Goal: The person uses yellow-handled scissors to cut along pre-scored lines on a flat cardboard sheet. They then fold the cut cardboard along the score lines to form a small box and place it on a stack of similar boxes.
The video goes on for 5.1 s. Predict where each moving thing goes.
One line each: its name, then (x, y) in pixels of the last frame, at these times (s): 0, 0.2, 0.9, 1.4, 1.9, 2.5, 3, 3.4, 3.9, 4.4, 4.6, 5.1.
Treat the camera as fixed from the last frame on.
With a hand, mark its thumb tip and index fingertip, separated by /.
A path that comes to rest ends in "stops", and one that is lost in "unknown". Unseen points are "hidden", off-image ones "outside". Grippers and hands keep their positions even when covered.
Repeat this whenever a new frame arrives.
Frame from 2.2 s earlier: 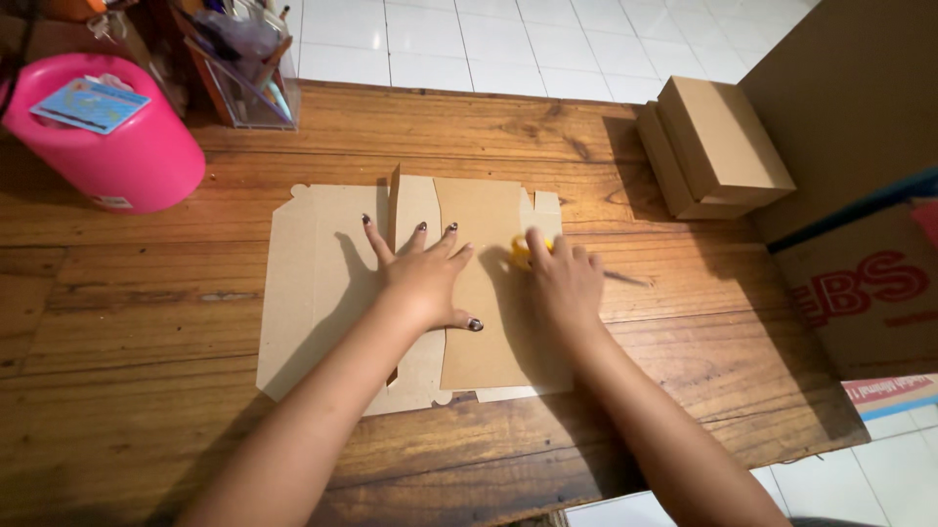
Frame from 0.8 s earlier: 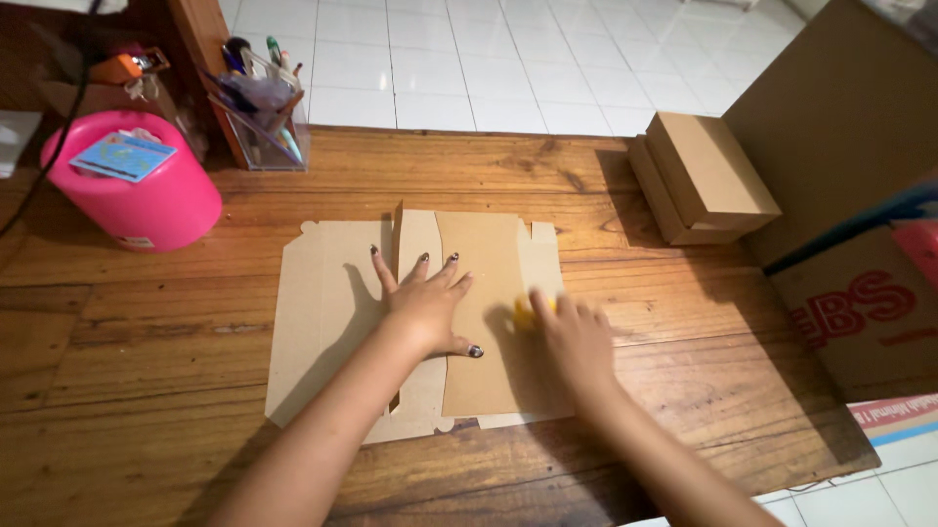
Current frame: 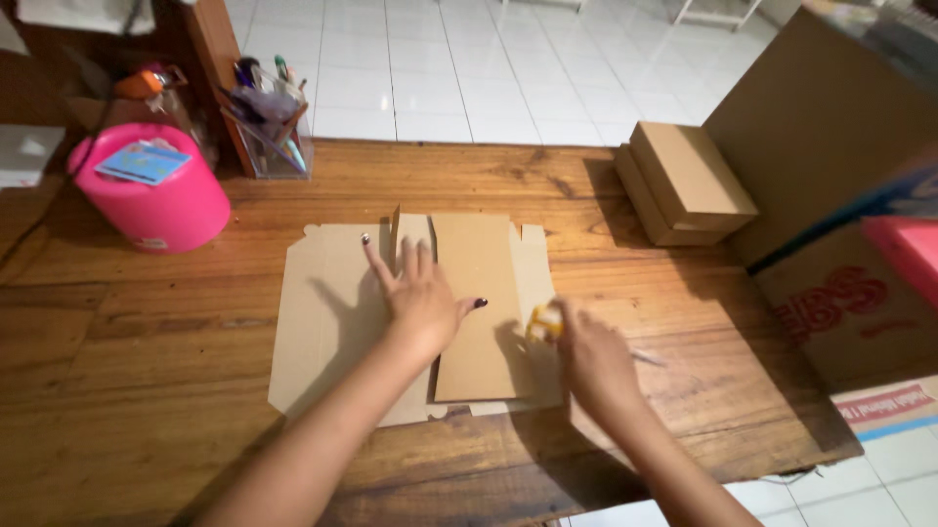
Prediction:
yellow-handled scissors: (577, 337) (615, 243) (651, 245) (598, 257) (574, 268) (530, 299) (556, 282) (552, 262) (552, 270) (551, 268) (549, 256) (548, 268)
creased cardboard box blank: (469, 309) (476, 306) (468, 312) (462, 317) (446, 365) stops
left hand: (479, 300)/(431, 254) (474, 312)/(437, 296) (469, 389)/(439, 367) (493, 236)/(489, 217) (492, 247)/(486, 247) (489, 257)/(483, 220) stops
right hand: (558, 331)/(559, 304) (574, 235)/(607, 199) (618, 238)/(662, 201) (586, 252)/(587, 237) (553, 273)/(553, 249) (509, 304)/(499, 282) (531, 281)/(529, 246) (527, 264)/(517, 238) (531, 269)/(518, 244) (529, 267)/(516, 241) (525, 252)/(515, 227) (524, 266)/(517, 243)

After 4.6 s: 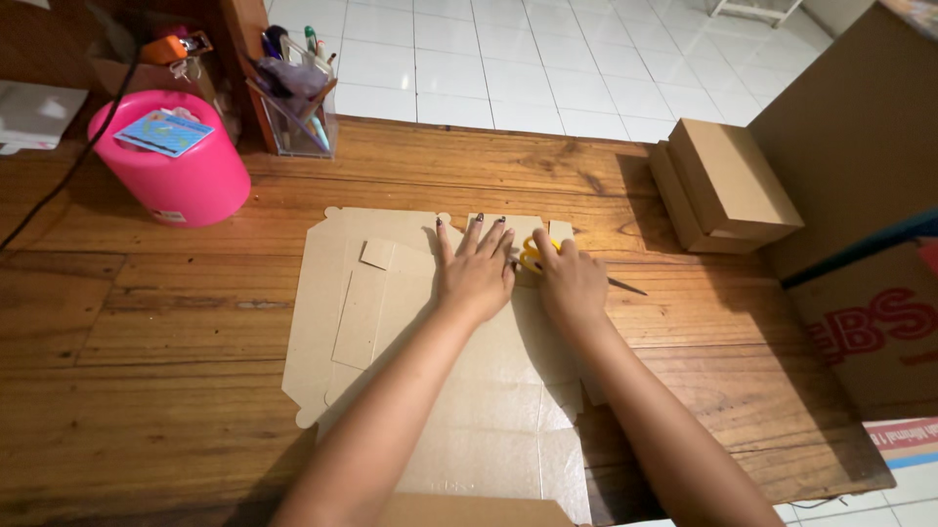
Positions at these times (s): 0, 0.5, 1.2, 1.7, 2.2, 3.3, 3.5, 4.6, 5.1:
yellow-handled scissors: (572, 266) (570, 278) (627, 309) (588, 300) (561, 326) (571, 243) (572, 236) (581, 295) (587, 315)
creased cardboard box blank: (460, 369) (458, 368) (447, 366) (469, 336) (472, 338) (476, 341) (477, 340) (463, 335) (464, 332)
left hand: (506, 267)/(507, 229) (506, 265)/(505, 228) (507, 214)/(503, 208) (507, 262)/(518, 227) (521, 257)/(510, 208) (517, 257)/(512, 218) (516, 256)/(512, 217) (512, 253)/(510, 216) (512, 249)/(510, 213)
right hand: (547, 261)/(538, 234) (544, 275)/(539, 251) (586, 312)/(584, 316) (558, 302)/(576, 302) (519, 337)/(524, 292) (555, 249)/(552, 220) (555, 235)/(549, 208) (564, 298)/(555, 268) (567, 316)/(562, 293)

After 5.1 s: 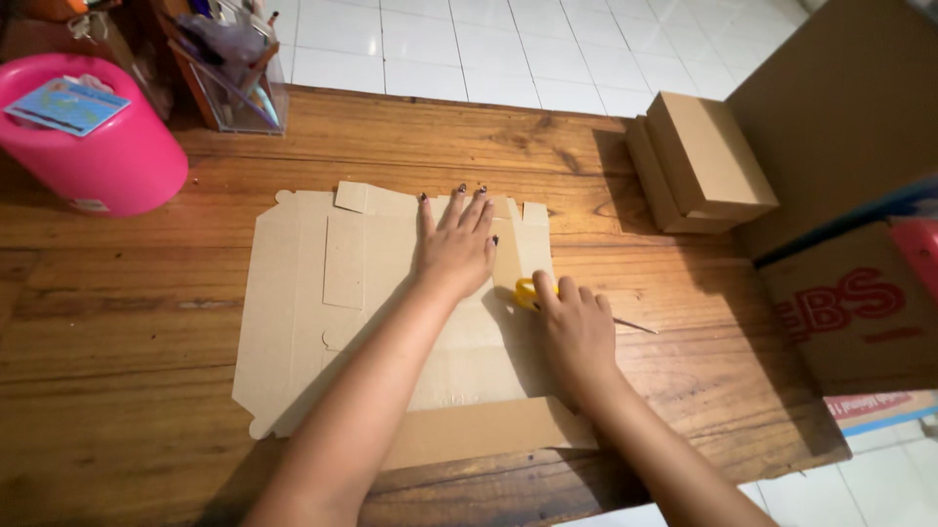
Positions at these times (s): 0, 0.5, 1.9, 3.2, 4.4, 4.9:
yellow-handled scissors: (569, 306) (570, 306) (550, 240) (591, 302) (571, 330) (577, 307)
creased cardboard box blank: (440, 325) (446, 323) (450, 326) (433, 315) (445, 274) (444, 285)
left hand: (490, 237)/(488, 197) (491, 239)/(487, 197) (493, 243)/(488, 202) (515, 278)/(523, 258) (509, 261)/(507, 220) (506, 256)/(504, 217)
right hand: (547, 307)/(542, 283) (547, 304)/(541, 278) (536, 242)/(531, 214) (556, 312)/(559, 304) (544, 333)/(534, 314) (551, 315)/(561, 288)

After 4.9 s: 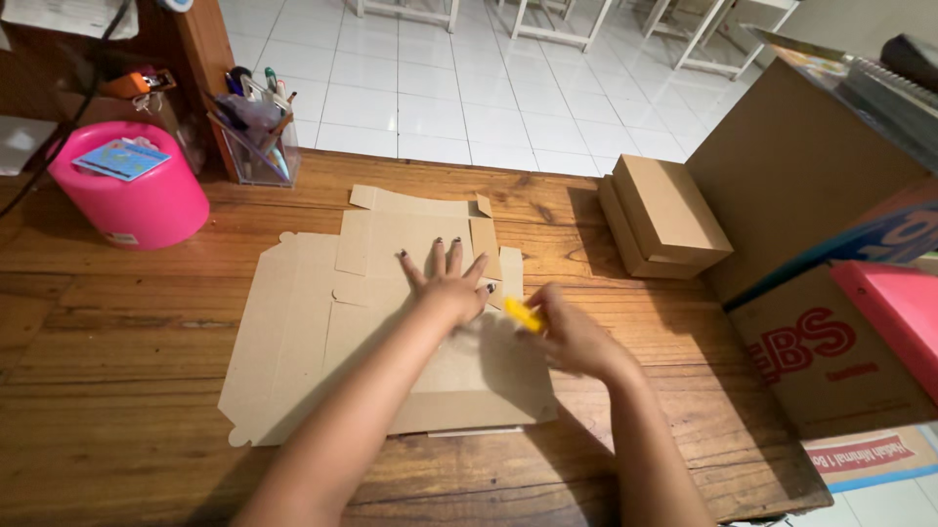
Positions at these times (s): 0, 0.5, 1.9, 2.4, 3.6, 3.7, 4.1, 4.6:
yellow-handled scissors: (547, 328) (540, 305) (536, 275) (540, 284) (534, 281) (534, 298) (533, 291) (599, 289)
left hand: (483, 284)/(483, 250) (479, 286)/(484, 253) (480, 285)/(484, 251) (480, 284)/(484, 250) (477, 284)/(482, 251) (478, 283)/(481, 249) (476, 281)/(481, 250) (492, 387)/(470, 312)
right hand: (522, 335)/(533, 312) (522, 302)/(515, 267) (516, 270)/(514, 245) (517, 280)/(515, 254) (516, 274)/(512, 252) (519, 298)/(507, 271) (514, 287)/(508, 262) (578, 274)/(589, 269)

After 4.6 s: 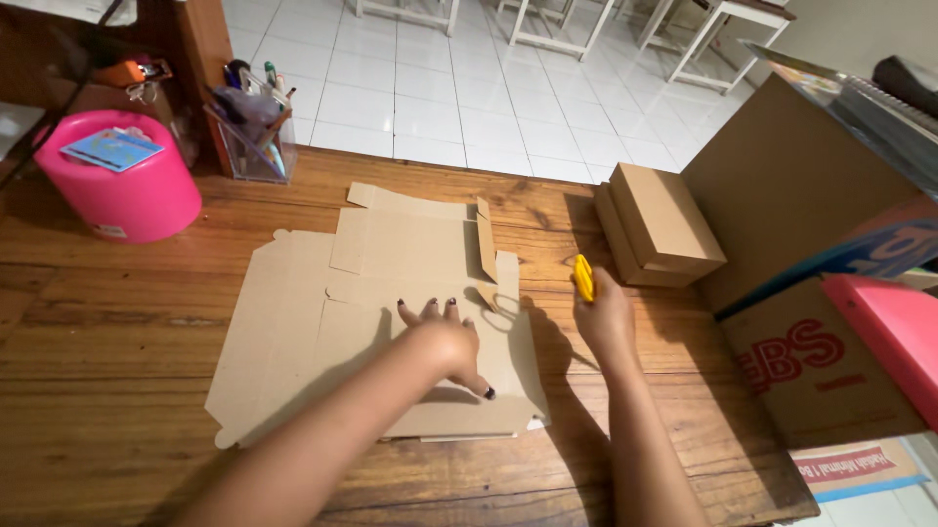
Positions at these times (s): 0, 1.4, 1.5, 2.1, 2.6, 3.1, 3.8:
yellow-handled scissors: (594, 297) (519, 367) (543, 346) (536, 313) (536, 301) (530, 276) (529, 280)
creased cardboard box blank: (421, 310) (423, 274) (424, 272) (424, 266) stops
left hand: (487, 393)/(465, 318) (491, 296)/(504, 261) (487, 293)/(493, 262) (478, 291)/(484, 258) stops
right hand: (574, 281)/(584, 277) (485, 378)/(470, 341) (517, 358)/(508, 325) (517, 310)/(513, 285) (515, 298)/(515, 278) (513, 271)/(511, 249) (516, 272)/(513, 254)

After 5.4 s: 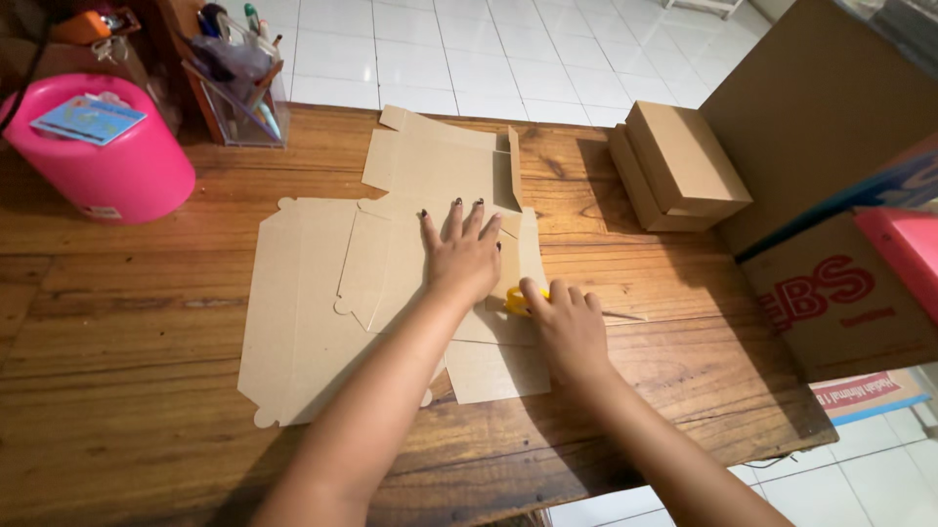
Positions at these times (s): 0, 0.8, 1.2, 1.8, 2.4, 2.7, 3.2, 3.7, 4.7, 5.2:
yellow-handled scissors: (560, 306) (551, 240) (552, 237) (552, 246) (601, 328) (582, 347) (554, 320) (561, 293) (567, 309) (567, 319)
creased cardboard box blank: (435, 224) (444, 226) (444, 221) (442, 219) (438, 220) (446, 212) stops
left hand: (492, 249)/(494, 213) (493, 251)/(498, 215) (496, 250)/(498, 215) (493, 248)/(496, 212) (512, 331)/(514, 267) (507, 311)/(509, 256) (501, 322)/(506, 248) (500, 331)/(502, 249) stops
right hand: (542, 304)/(527, 279) (536, 239)/(531, 209) (536, 233)/(531, 210) (533, 250)/(526, 223) (575, 330)/(579, 297) (556, 349)/(562, 309) (538, 330)/(543, 268) (537, 297)/(534, 265) (546, 308)/(537, 279) (546, 319)/(537, 290)

